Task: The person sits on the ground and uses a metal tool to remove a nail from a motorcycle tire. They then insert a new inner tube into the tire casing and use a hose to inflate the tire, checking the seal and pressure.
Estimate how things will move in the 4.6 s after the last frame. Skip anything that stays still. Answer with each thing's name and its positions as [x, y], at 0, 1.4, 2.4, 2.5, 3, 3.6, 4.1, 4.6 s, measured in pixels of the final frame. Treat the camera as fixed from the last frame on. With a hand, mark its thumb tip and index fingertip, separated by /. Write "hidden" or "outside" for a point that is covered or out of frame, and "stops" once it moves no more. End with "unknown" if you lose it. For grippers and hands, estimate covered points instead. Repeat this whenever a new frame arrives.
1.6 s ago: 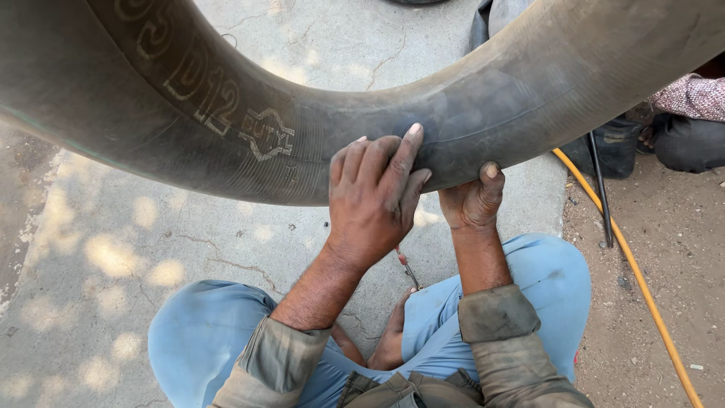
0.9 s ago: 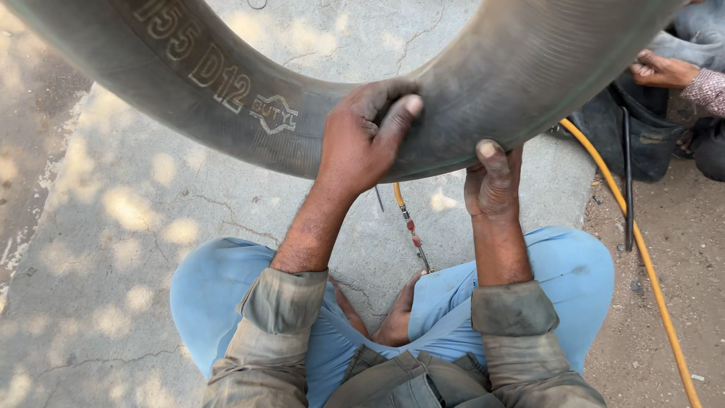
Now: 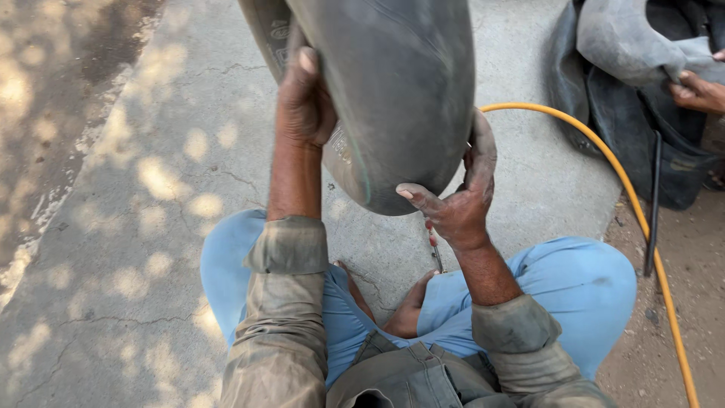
inflated black inner tube: [385, 91] [369, 108] [368, 102] [364, 100] [365, 105] [365, 103] [377, 108] [404, 67]
left hand: [302, 58]/[313, 12] [310, 75]/[339, 36] [331, 57]/[324, 42] [324, 50]/[315, 34] [318, 45]/[303, 23] [322, 48]/[308, 24] [351, 50]/[330, 25] [424, 104]/[363, 19]
right hand: [398, 200]/[471, 124] [397, 211]/[453, 126] [358, 169]/[427, 98] [358, 169]/[423, 98] [355, 172]/[394, 112] [356, 171]/[402, 114] [411, 125]/[420, 89] [426, 103]/[428, 69]

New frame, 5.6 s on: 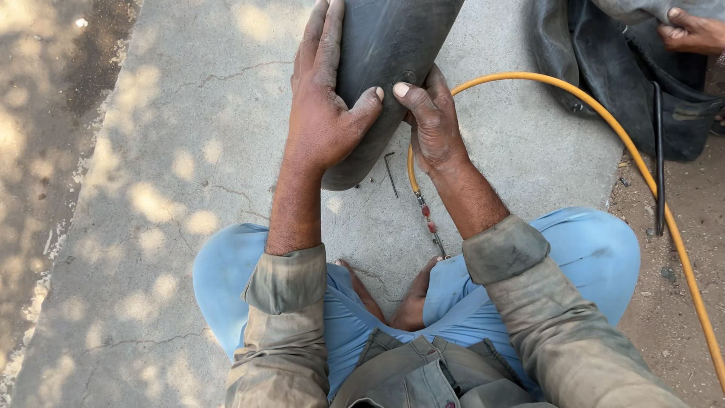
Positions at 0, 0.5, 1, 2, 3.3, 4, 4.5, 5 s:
inflated black inner tube: [379, 68] [366, 66] [349, 76] [393, 38] [388, 35] [372, 39] stops
left hand: [375, 101]/[334, 16] [372, 90]/[316, 14] [343, 57]/outside [418, 53]/[322, 6] [428, 76]/[322, 31] [407, 62]/[300, 21] stops
right hand: [403, 90]/[404, 53] [401, 86]/[397, 59] [407, 111]/[401, 101] [415, 96]/[438, 41] [448, 83]/[455, 31] [427, 59]/[431, 3] [427, 58]/[433, 5] [427, 57]/outside

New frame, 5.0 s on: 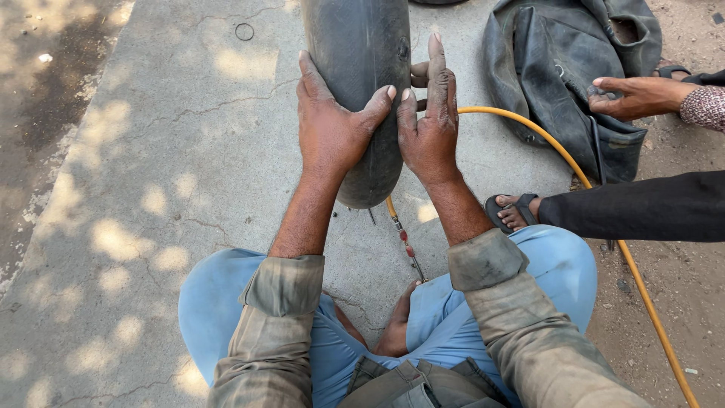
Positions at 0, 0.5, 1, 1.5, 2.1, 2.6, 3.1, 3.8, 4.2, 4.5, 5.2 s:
inflated black inner tube: [360, 74] [354, 81] [352, 88] [356, 85] [353, 85] [351, 85] [348, 87] [354, 86] [362, 81] [355, 86] [348, 85]
left hand: [390, 94]/[297, 55] [374, 98]/[285, 55] [374, 110]/[286, 61] [383, 115]/[293, 64] [384, 115]/[293, 66] [386, 114]/[295, 68] [383, 111]/[291, 69] [390, 118]/[297, 71] [394, 122]/[301, 72] [391, 119]/[297, 72] [387, 121]/[295, 77]
right hand: [407, 92]/[432, 45] [400, 85]/[402, 69] [390, 79]/[394, 70] [399, 78]/[401, 76] [400, 73]/[403, 75] [400, 75]/[401, 72] [394, 79]/[395, 75] [408, 81]/[408, 75] [427, 63]/[425, 62] [408, 81]/[411, 75] [404, 72]/[405, 73]

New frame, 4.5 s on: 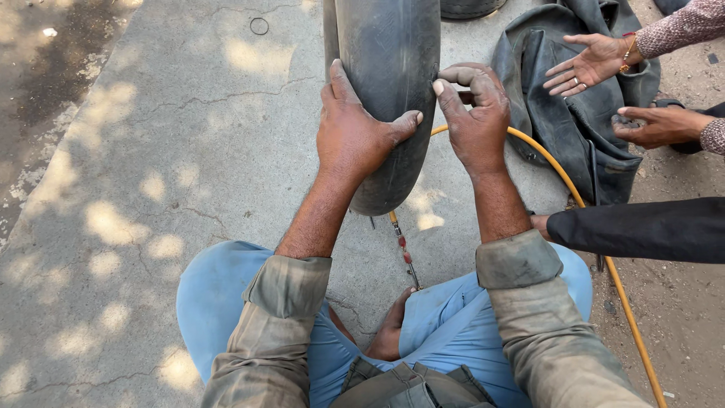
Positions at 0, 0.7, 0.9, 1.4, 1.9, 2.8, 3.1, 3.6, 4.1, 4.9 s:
inflated black inner tube: [385, 85] [378, 83] [379, 83] [378, 86] [374, 84] [371, 90] [371, 88] [372, 93] [368, 94] [361, 89]
left hand: [417, 120]/[328, 65] [413, 122]/[325, 70] [414, 122]/[326, 70] [415, 124]/[327, 72] [415, 128]/[327, 78] [415, 126]/[324, 77] [414, 127]/[324, 79] [416, 129]/[323, 80] [418, 131]/[325, 85] [425, 136]/[322, 92]

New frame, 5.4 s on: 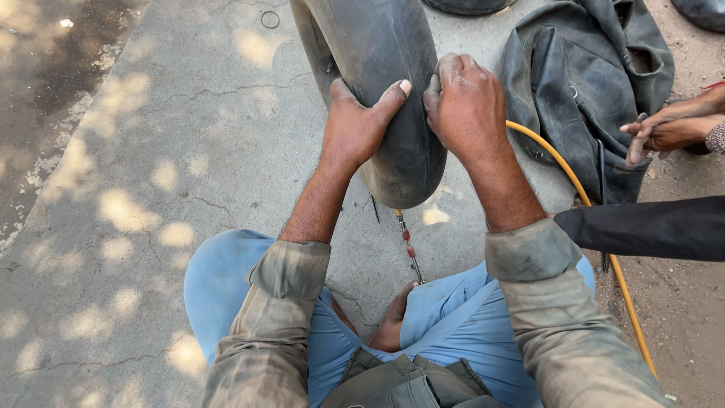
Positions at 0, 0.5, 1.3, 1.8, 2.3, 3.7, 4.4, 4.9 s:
inflated black inner tube: [374, 77] [375, 75] [392, 69] [393, 71] [380, 74] [372, 72] stops
left hand: [403, 86]/[344, 84] [412, 91]/[342, 82] [424, 93]/[353, 79] [422, 94]/[349, 80] stops
right hand: [433, 86]/[444, 73] [439, 79]/[442, 75] [440, 84]/[446, 80] [450, 82]/[455, 80] [448, 79]/[450, 80] [444, 84]/[447, 81] [448, 82]/[454, 79] [452, 77]/[452, 78]

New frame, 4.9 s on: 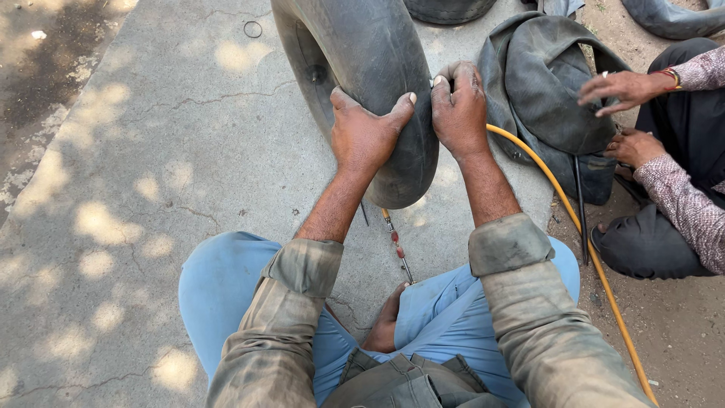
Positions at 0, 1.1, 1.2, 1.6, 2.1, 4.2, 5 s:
inflated black inner tube: [362, 74] [402, 77] [403, 68] [422, 79] [422, 79] hidden hidden
deflated black inner tube: [563, 82] [563, 82] [563, 82] [563, 82] [563, 82] [400, 147] [350, 194]
left hand: [411, 100]/[333, 92] [355, 60]/[317, 56] [333, 53]/[304, 49] [336, 126]/[316, 123] [325, 191]/[316, 189] [421, 225]/[410, 218] [278, 178]/[273, 179]
right hand: [441, 80]/[441, 80] [450, 143]/[442, 156] [463, 138]/[450, 147] [484, 129]/[477, 133] [506, 145]/[505, 148] [325, 145]/[342, 109] [425, 168]/[428, 165]

